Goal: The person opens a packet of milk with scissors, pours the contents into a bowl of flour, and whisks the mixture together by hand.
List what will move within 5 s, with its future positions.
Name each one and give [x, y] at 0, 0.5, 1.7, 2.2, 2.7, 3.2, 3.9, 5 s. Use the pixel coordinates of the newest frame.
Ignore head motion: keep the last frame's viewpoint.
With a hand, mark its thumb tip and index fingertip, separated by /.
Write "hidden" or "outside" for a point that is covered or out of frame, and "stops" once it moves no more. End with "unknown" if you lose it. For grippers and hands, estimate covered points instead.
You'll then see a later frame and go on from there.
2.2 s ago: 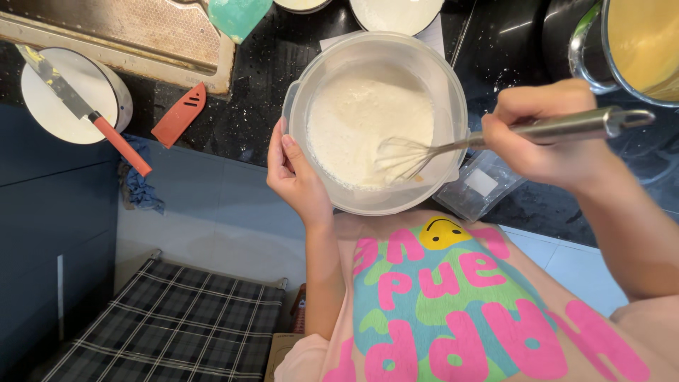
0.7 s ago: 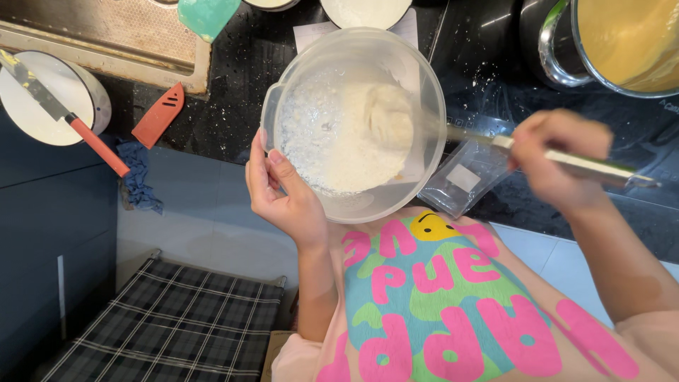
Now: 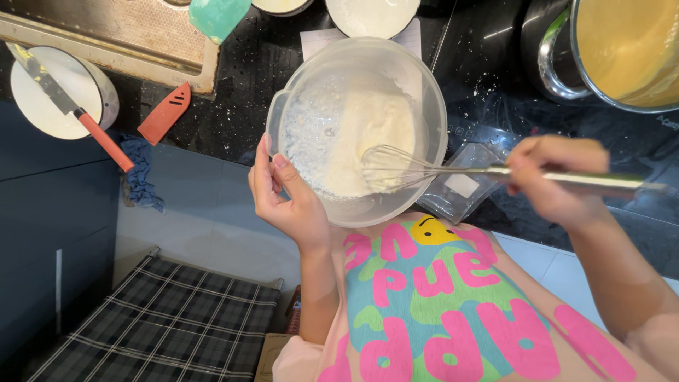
metal balloon whisk: [494, 172] [495, 147] [490, 170] [472, 150] [416, 163] [485, 132] [434, 181] [489, 177]
right hand: [514, 150]/[524, 167] [514, 146]/[524, 166] [503, 157]/[514, 175] [487, 147]/[498, 163] [452, 160]/[463, 166] [475, 131]/[485, 142] [433, 175]/[463, 176] [512, 155]/[527, 173]

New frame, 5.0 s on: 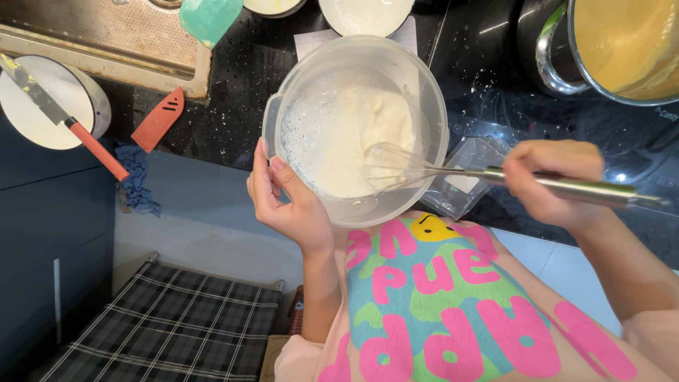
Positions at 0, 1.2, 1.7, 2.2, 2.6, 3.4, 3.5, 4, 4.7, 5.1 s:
metal balloon whisk: [491, 175] [482, 158] [487, 157] [478, 141] [421, 166] [482, 144] [460, 125] [485, 155] [487, 127] [491, 156]
right hand: [514, 153]/[530, 171] [508, 157]/[519, 171] [514, 149]/[524, 167] [483, 142]/[492, 155] [451, 165]/[455, 167] [475, 135]/[482, 148] [474, 134]/[483, 146] [481, 139]/[491, 151] [489, 125]/[496, 142] [514, 145]/[529, 156]

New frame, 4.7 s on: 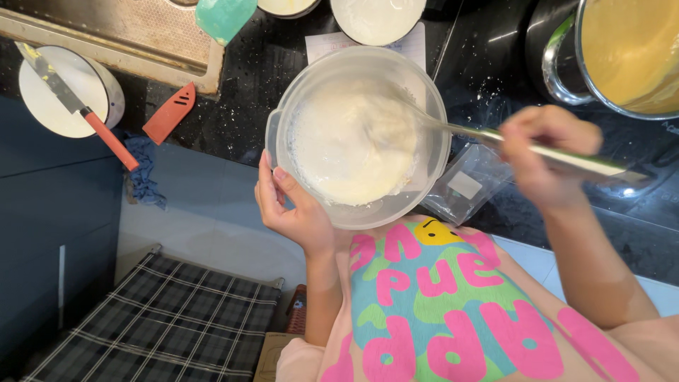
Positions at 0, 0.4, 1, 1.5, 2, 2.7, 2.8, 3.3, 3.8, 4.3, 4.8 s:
metal balloon whisk: [488, 137] [490, 163] [492, 157] [491, 190] [496, 184] [500, 176] [487, 167] [486, 184] [501, 180] [496, 150] [488, 158]
right hand: [490, 135]/[496, 152] [514, 155]/[528, 167] [516, 169]/[524, 183] [512, 174]/[524, 188] [506, 176]/[519, 189] [507, 176]/[520, 189] [505, 174]/[517, 187] [508, 173]/[520, 187] [508, 168]/[519, 185] [512, 151]/[523, 169] [473, 149]/[482, 159]

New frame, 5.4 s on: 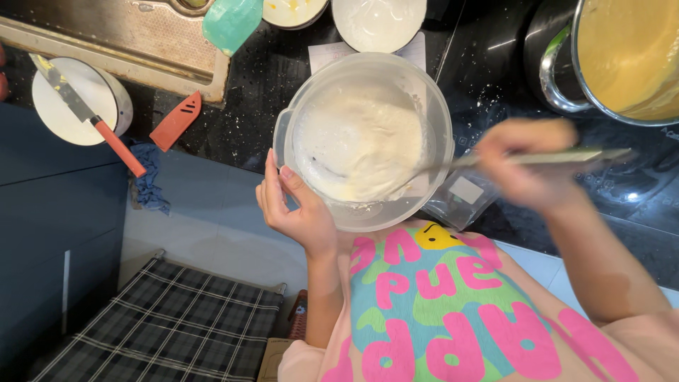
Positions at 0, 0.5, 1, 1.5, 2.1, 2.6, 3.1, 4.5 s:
translucent plastic mixing bowl: [365, 142] [365, 138] [366, 140] [364, 144] [376, 132] [385, 271] stops
metal balloon whisk: [480, 160] [434, 159] [485, 131] [490, 159] [358, 236] stops
left hand: [286, 167]/[271, 150] [287, 168]/[271, 151] [287, 170]/[272, 153] [285, 172]/[270, 156] [280, 185]/[273, 160] [225, 296]/[210, 281] [116, 317]/[109, 308] outside
right hand: [468, 147]/[479, 159] [467, 146]/[479, 159] [485, 132]/[490, 151] [481, 148]/[490, 161] [470, 152]/[491, 136] [377, 317]/[393, 299] [132, 275]/[130, 262] outside

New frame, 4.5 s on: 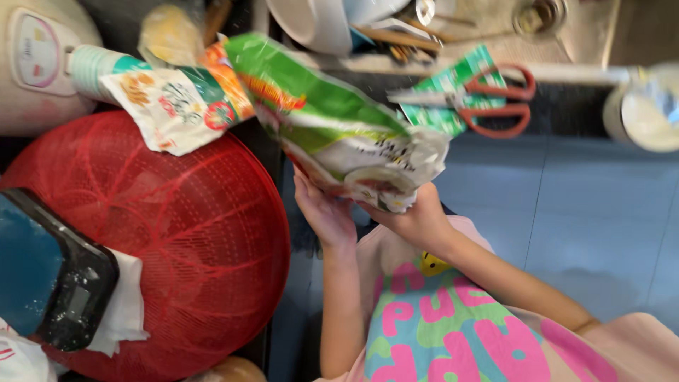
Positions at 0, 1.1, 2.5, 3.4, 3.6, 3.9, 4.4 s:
green and white flour bag: [334, 129] [655, 272] outside outside outside stops
left hand: [297, 182]/[298, 151] [581, 260]/[592, 257] outside outside outside outside outside
right hand: [365, 207]/[368, 177] [671, 335]/outside outside outside outside outside outside

